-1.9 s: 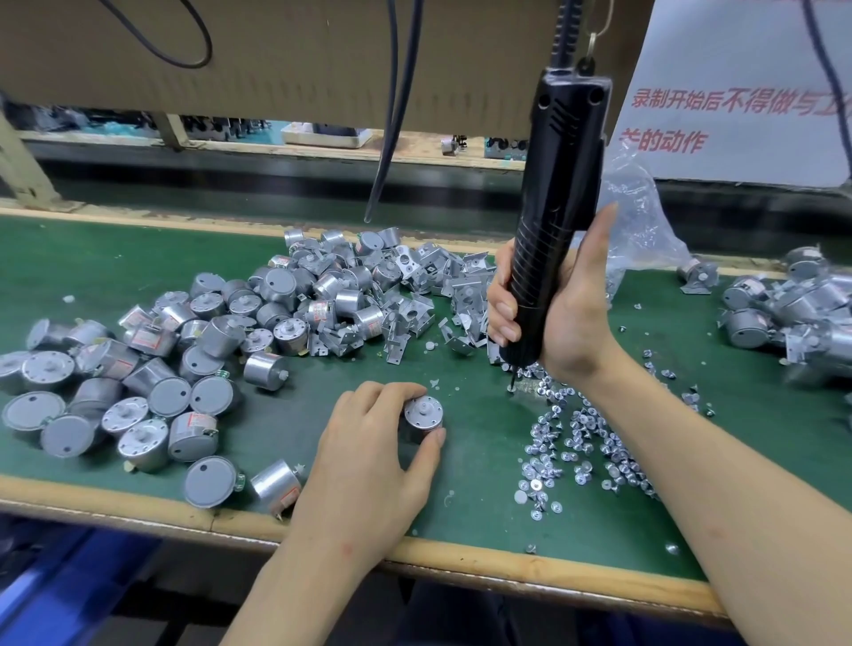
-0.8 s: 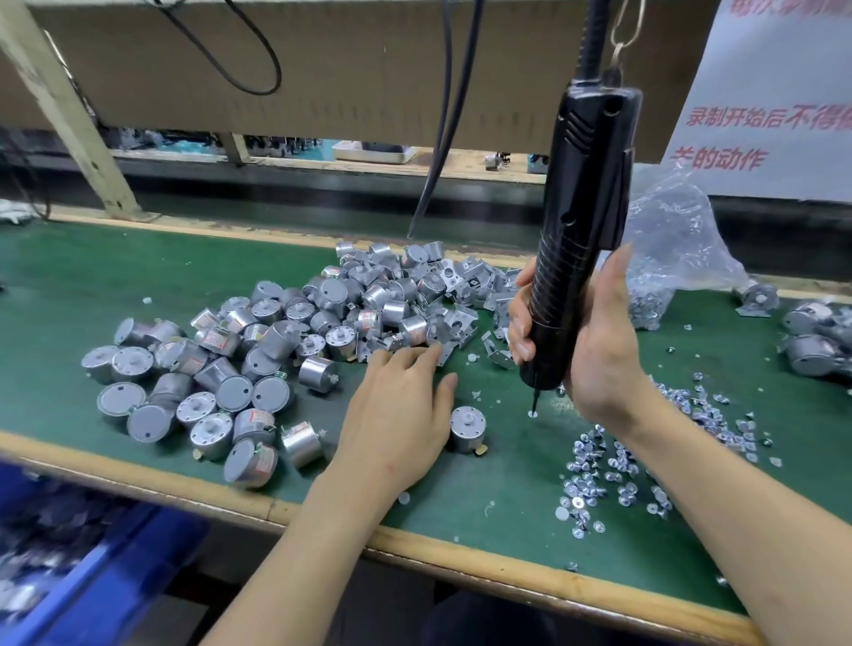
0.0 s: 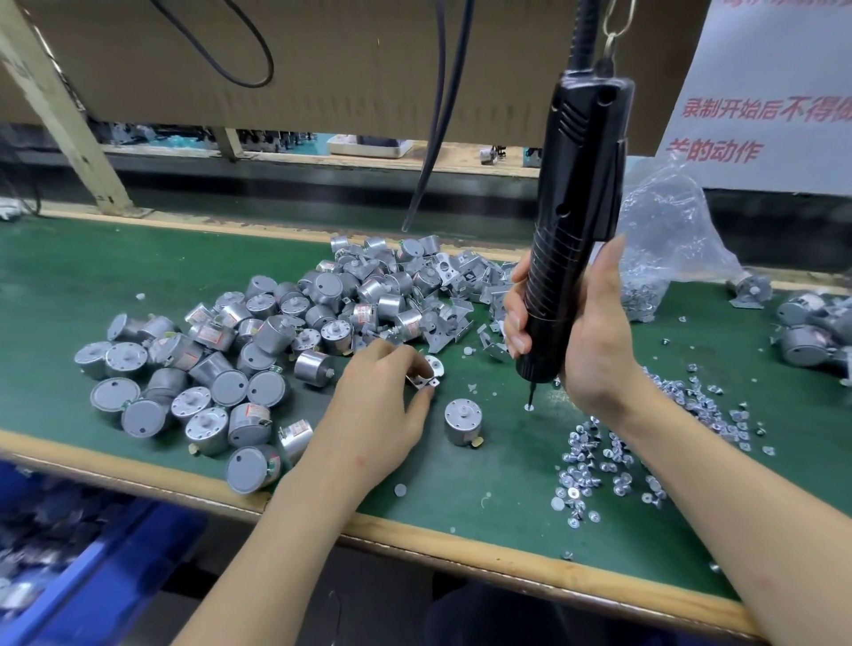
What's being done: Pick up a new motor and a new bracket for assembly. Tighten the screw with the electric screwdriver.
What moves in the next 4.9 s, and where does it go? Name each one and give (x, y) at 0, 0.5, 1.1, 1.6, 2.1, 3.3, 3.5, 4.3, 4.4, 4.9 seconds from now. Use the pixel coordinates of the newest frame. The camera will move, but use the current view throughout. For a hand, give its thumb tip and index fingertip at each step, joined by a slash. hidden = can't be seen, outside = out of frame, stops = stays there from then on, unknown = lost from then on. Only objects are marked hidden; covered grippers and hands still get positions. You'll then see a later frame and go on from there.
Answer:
black electric screwdriver: (570, 224) (571, 226) (569, 226) (568, 202) (550, 196) (528, 211) (528, 212) (506, 213) (505, 214) (543, 199)
metal mounting bracket: (426, 373) (446, 386) (432, 380) (448, 399) (465, 407) stops
small silver screw: (528, 408) (529, 409) (529, 410) (517, 405) (483, 409) (468, 424) (466, 425) (465, 423) (465, 423) hidden
left hand: (428, 385)/(427, 374) (466, 432)/(471, 384) (437, 387)/(422, 373) (452, 418)/(451, 376) (478, 439)/(467, 379) (476, 435)/(469, 396) (475, 433)/(467, 401) (481, 436)/(463, 404) (480, 435)/(462, 402) (484, 439)/(469, 397)
right hand: (609, 227)/(506, 281) (610, 228)/(506, 283) (610, 228)/(505, 282) (608, 207)/(498, 269) (594, 213)/(475, 262) (564, 236)/(452, 293) (566, 235)/(452, 296) (542, 244)/(442, 317) (539, 243)/(442, 318) (611, 232)/(460, 284)

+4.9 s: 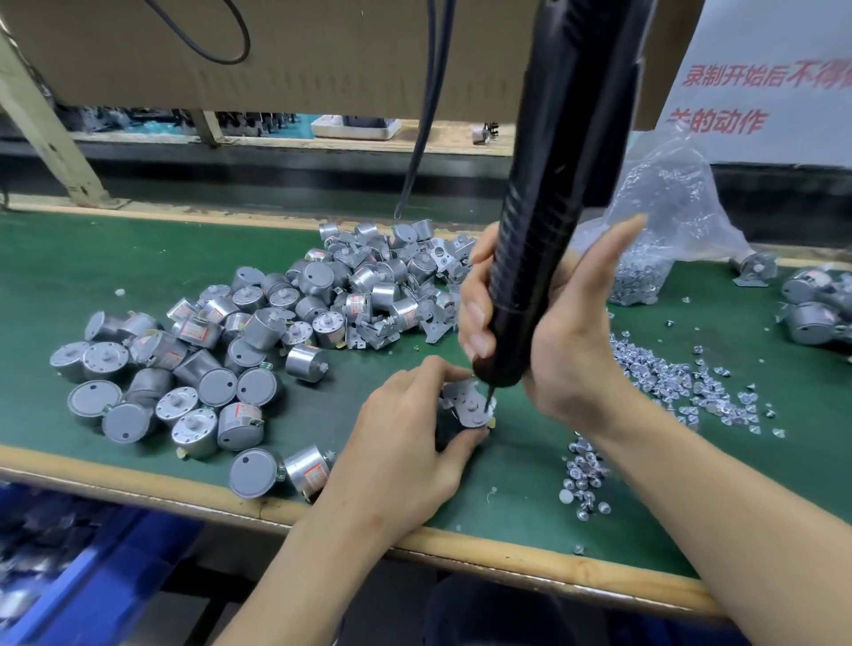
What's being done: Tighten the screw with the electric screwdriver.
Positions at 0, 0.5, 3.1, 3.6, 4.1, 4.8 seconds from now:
black electric screwdriver: (552, 173) hidden hidden (557, 218) (542, 219) (545, 170)
small silver screw: hidden hidden hidden (509, 407) (505, 407) (480, 393)

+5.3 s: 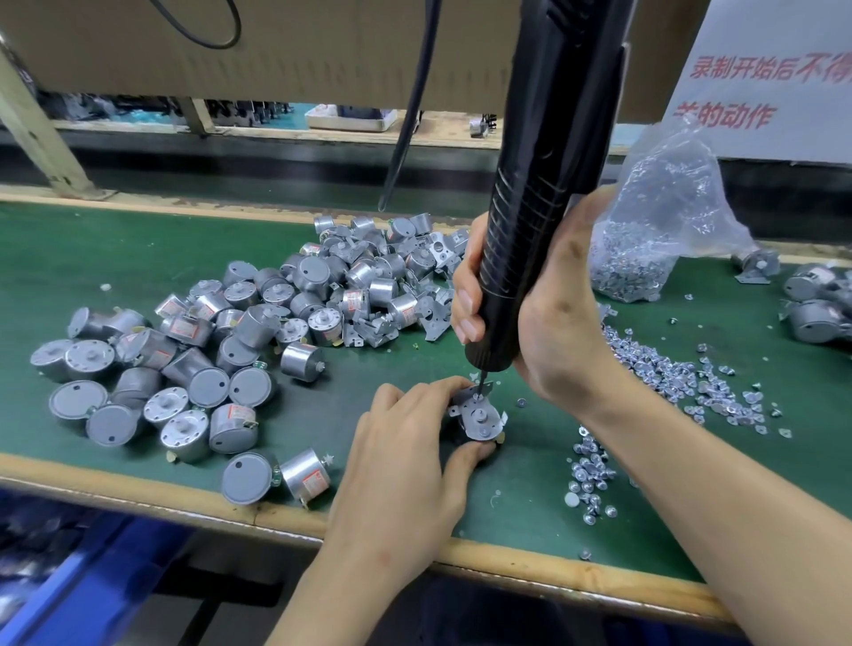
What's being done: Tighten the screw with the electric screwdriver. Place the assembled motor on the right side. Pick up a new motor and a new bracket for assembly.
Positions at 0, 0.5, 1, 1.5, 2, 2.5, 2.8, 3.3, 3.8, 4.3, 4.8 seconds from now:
black electric screwdriver: (542, 166) (527, 169) (516, 168) (613, 119) (596, 162) (560, 181) (555, 186) (624, 178) (613, 203) (606, 208) (594, 210)
silver cylindrical motor: (479, 426) (479, 426) (479, 425) (461, 423) (850, 343) hidden hidden hidden hidden hidden hidden
metal mounting bracket: (477, 413) (477, 412) (477, 413) (457, 410) (809, 328) hidden hidden hidden hidden hidden hidden
silver cylindrical motor: (306, 476) (306, 476) (306, 476) (306, 476) (306, 476) (306, 476) (314, 468) (326, 457) (452, 407) (457, 412) (458, 412)
left hand: (489, 436)/(476, 382) (490, 441)/(482, 384) (494, 442)/(486, 389) (488, 440)/(480, 388) outside outside (478, 457)/(428, 440) (324, 494)/(306, 464) (477, 428)/(448, 399) stops
right hand: (591, 194)/(462, 264) (576, 189)/(454, 277) (548, 195)/(459, 287) (711, 143)/(514, 216) (672, 168)/(541, 253) (624, 182)/(497, 256) (605, 197)/(482, 267) (668, 184)/(558, 260) (666, 206)/(536, 297) (640, 229)/(527, 298) (629, 232)/(516, 296)

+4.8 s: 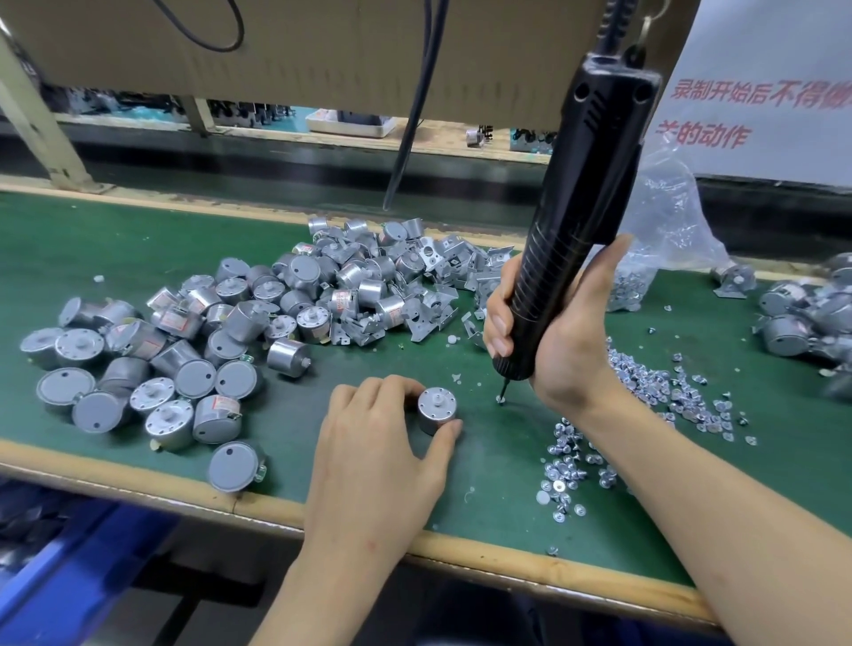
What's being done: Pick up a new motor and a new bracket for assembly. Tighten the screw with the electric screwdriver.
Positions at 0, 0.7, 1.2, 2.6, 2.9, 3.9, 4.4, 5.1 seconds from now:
black electric screwdriver: (570, 220) (560, 206) (560, 204) (568, 194) (565, 177) hidden hidden (523, 189)
metal mounting bracket: hidden hidden (392, 361) (404, 385) (436, 391) (440, 405) stops
left hand: (459, 423)/(427, 401) (418, 300)/(419, 286) (385, 361)/(396, 332) (417, 410)/(414, 352) (436, 410)/(442, 357) (442, 424)/(448, 375) unknown
right hand: (603, 242)/(495, 299) (617, 228)/(488, 272) (609, 223)/(489, 274) (611, 207)/(492, 268) (609, 199)/(485, 261) unknown

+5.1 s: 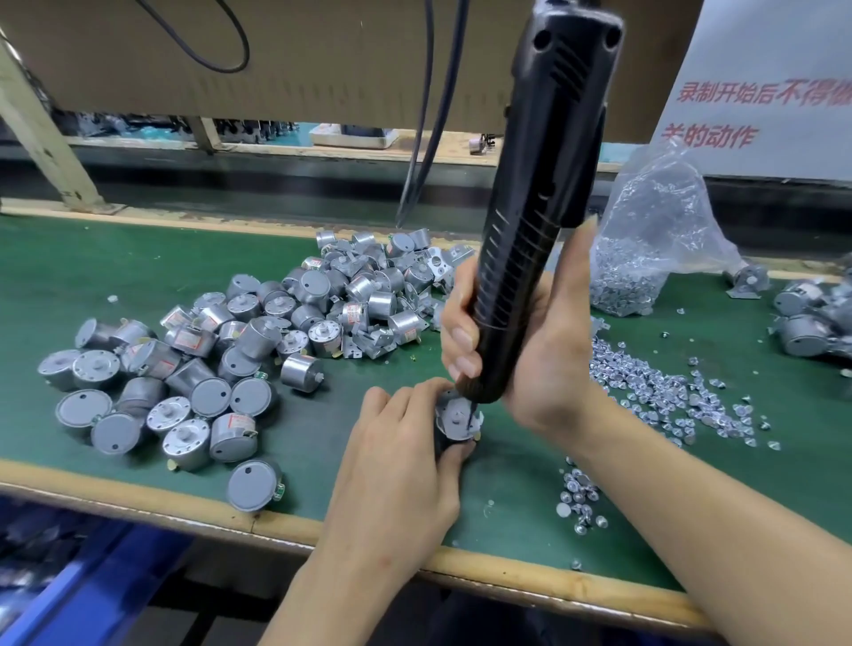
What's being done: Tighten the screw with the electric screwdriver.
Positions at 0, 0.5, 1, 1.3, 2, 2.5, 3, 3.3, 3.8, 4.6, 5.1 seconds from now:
black electric screwdriver: (535, 202) (621, 198) (598, 223) (608, 210) (610, 210) (606, 211) (598, 216) (592, 175) (522, 193) (503, 192) (499, 202)
silver cylindrical motor: (457, 424) (455, 425) (453, 425) (454, 426) (453, 426) (454, 427) (453, 427) (463, 434) (469, 439) stops
metal mounting bracket: (457, 414) (454, 413) (452, 413) (452, 414) (451, 413) (451, 413) (452, 414) (460, 421) (465, 427) stops
left hand: (468, 438)/(458, 391) (469, 442)/(455, 398) (468, 444)/(456, 398) (468, 445)/(455, 400) (468, 445)/(456, 398) (468, 445)/(456, 399) (467, 447)/(455, 402) (479, 457)/(465, 406) (482, 458)/(464, 410) stops
right hand: (567, 224)/(458, 307) (673, 175)/(564, 277) (634, 206)/(558, 301) (640, 197)/(560, 297) (644, 195)/(559, 295) (637, 200)/(561, 297) (626, 209)/(557, 302) (626, 186)/(525, 279) (553, 216)/(452, 298) (539, 216)/(440, 310) (540, 215)/(441, 310)

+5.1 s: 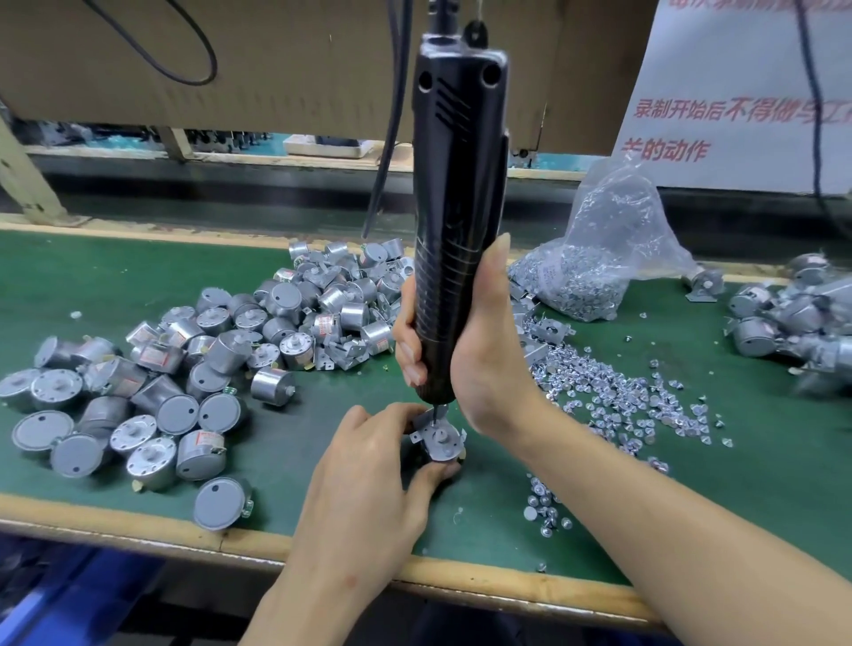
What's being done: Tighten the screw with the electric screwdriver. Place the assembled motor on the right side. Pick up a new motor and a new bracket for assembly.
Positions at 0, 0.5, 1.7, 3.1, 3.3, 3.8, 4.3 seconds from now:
black electric screwdriver: (453, 220) (549, 201) (513, 224) (568, 238) stops
silver cylindrical motor: (442, 446) (455, 428) hidden hidden hidden hidden hidden
metal mounting bracket: (438, 436) (451, 417) hidden hidden hidden hidden hidden
silver cylindrical motor: (273, 386) (273, 386) hidden (444, 440) stops
left hand: (456, 464)/(440, 417) (495, 459)/(468, 403) (316, 382)/(282, 356) (460, 461)/(453, 407) (464, 464)/(452, 405) (451, 460)/(453, 411) (452, 459)/(455, 415)
right hand: (490, 234)/(403, 323) (597, 220)/(491, 273) (562, 223)/(445, 275) (613, 220)/(534, 319) (615, 219)/(534, 321) (607, 223)/(529, 321) (609, 222)/(526, 322)

